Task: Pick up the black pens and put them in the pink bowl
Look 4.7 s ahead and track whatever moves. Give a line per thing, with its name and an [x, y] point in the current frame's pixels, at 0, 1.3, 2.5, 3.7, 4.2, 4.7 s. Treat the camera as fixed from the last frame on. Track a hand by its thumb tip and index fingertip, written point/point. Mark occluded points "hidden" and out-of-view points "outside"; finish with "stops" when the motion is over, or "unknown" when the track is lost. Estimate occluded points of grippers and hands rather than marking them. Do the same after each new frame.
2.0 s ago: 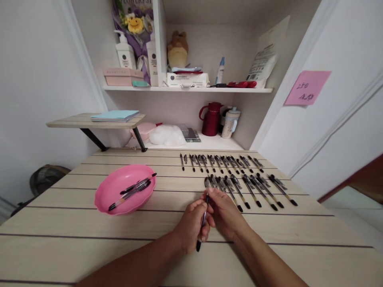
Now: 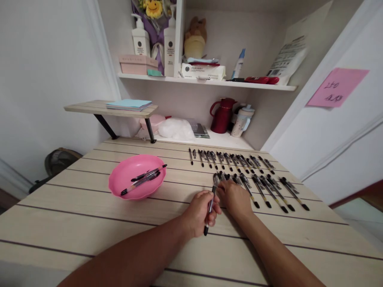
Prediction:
black pen with clear barrel: [210, 210] [215, 188] [221, 191] stops
black pen with clear barrel: hidden hidden hidden [207, 189] [206, 194] [224, 180]
clear and black pen cap: hidden hidden hidden [200, 214] [210, 213] [240, 180]
left hand: [215, 195]/[217, 200] [207, 184]/[208, 185] [203, 179]/[203, 174] [215, 188]/[214, 188] [207, 190]/[208, 184] [201, 180]/[207, 176]
right hand: [220, 188]/[221, 192] [219, 197]/[217, 198] [208, 208]/[208, 211] [208, 208]/[207, 212] [215, 198]/[208, 209] [247, 177]/[244, 178]

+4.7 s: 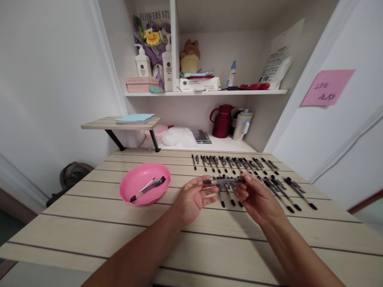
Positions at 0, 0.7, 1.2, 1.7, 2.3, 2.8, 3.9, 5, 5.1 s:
black pen with clear barrel: [224, 181] [211, 215] [214, 216] [203, 203] [201, 198] [201, 199] [202, 199] [204, 206] [204, 206]
clear and black pen cap: [239, 180] [239, 181] [240, 181] [233, 175] [206, 174] [206, 177] hidden [207, 176] [207, 176]
left hand: [203, 182]/[208, 179] [223, 202]/[219, 207] [220, 198]/[227, 204] [206, 188]/[211, 191] [202, 185]/[206, 189] [203, 185]/[207, 189] [203, 185]/[207, 189] [206, 184]/[210, 195] [207, 184]/[211, 195]
right hand: [245, 177]/[243, 179] [219, 184]/[220, 196] [240, 176]/[234, 181] [225, 173]/[228, 171] [206, 182]/[207, 177] [209, 176]/[209, 177] [207, 178]/[208, 176] [208, 179]/[205, 187] [205, 180]/[206, 189]

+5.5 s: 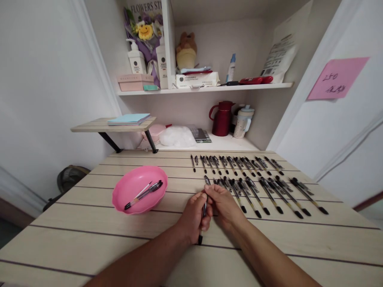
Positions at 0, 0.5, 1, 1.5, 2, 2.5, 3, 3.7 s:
black pen with clear barrel: [203, 215] [203, 213] [204, 213] [201, 212] [201, 210] [201, 210] [201, 210] [200, 189]
left hand: [208, 193]/[210, 202] [207, 192]/[209, 200] [208, 193]/[210, 201] [204, 191]/[206, 198] [203, 190]/[205, 196] [203, 191]/[205, 197] [202, 189]/[205, 196] [200, 186]/[202, 186]
right hand: [207, 185]/[208, 194] [209, 183]/[204, 191] [209, 182]/[204, 189] [216, 179]/[219, 183] [214, 191]/[210, 193] [214, 190]/[213, 193] [213, 189]/[213, 191] [207, 205]/[206, 206]

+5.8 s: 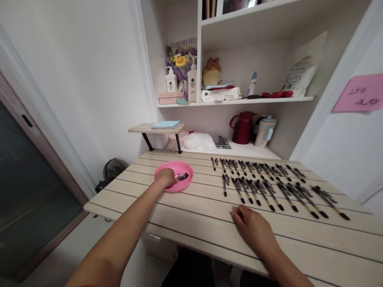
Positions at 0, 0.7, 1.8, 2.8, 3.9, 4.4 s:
black pen with clear barrel: hidden [172, 176] [230, 194] [220, 188] [210, 181] [213, 182]
clear and black pen cap: hidden [177, 173] hidden [254, 160] [219, 165] [219, 165]
right hand: [236, 213]/[240, 221] [237, 213]/[239, 220] [232, 170]/[229, 177] [249, 169]/[247, 170] [230, 178]/[231, 181] [225, 189]/[226, 188]

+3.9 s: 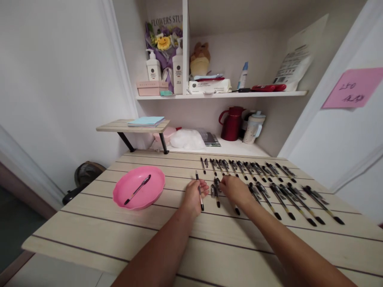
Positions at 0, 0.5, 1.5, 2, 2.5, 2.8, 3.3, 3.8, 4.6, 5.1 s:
black pen with clear barrel: [199, 191] [204, 193] [209, 196] [205, 195] [205, 195] [205, 195] [214, 204] [215, 210] stops
left hand: [201, 181]/[202, 182] [205, 182]/[205, 183] [210, 184]/[213, 186] [206, 183]/[210, 186] [206, 183]/[210, 186] [207, 183]/[210, 187] [218, 187]/[220, 193] [221, 188]/[222, 194] [222, 189]/[224, 193] [222, 190]/[221, 195]
right hand: [222, 184]/[223, 187] [217, 199]/[218, 197] [225, 185]/[224, 191] [215, 197]/[222, 202] [221, 200]/[224, 206] [221, 200]/[225, 207] [221, 178]/[222, 189] [218, 182]/[217, 188] [218, 183]/[218, 190] [220, 183]/[217, 186]

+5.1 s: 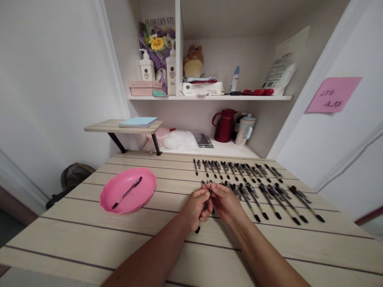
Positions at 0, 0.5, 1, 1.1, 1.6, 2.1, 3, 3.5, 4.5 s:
black pen with clear barrel: [203, 211] [205, 212] [207, 210] [207, 211] [194, 200] [193, 200] [193, 200] [195, 200] [197, 194]
left hand: [212, 192]/[212, 197] [212, 191]/[213, 199] [213, 196]/[216, 203] [212, 196]/[217, 203] [193, 183]/[197, 184] [191, 184]/[196, 184] [192, 184]/[196, 184] [195, 183]/[196, 183] [197, 183]/[194, 183]
right hand: [211, 185]/[207, 188] [212, 183]/[210, 188] [219, 179]/[219, 179] [221, 178]/[222, 178] [207, 193]/[208, 195] [210, 196]/[205, 196] [207, 194]/[206, 197] [207, 195]/[209, 202] [200, 210]/[198, 207]

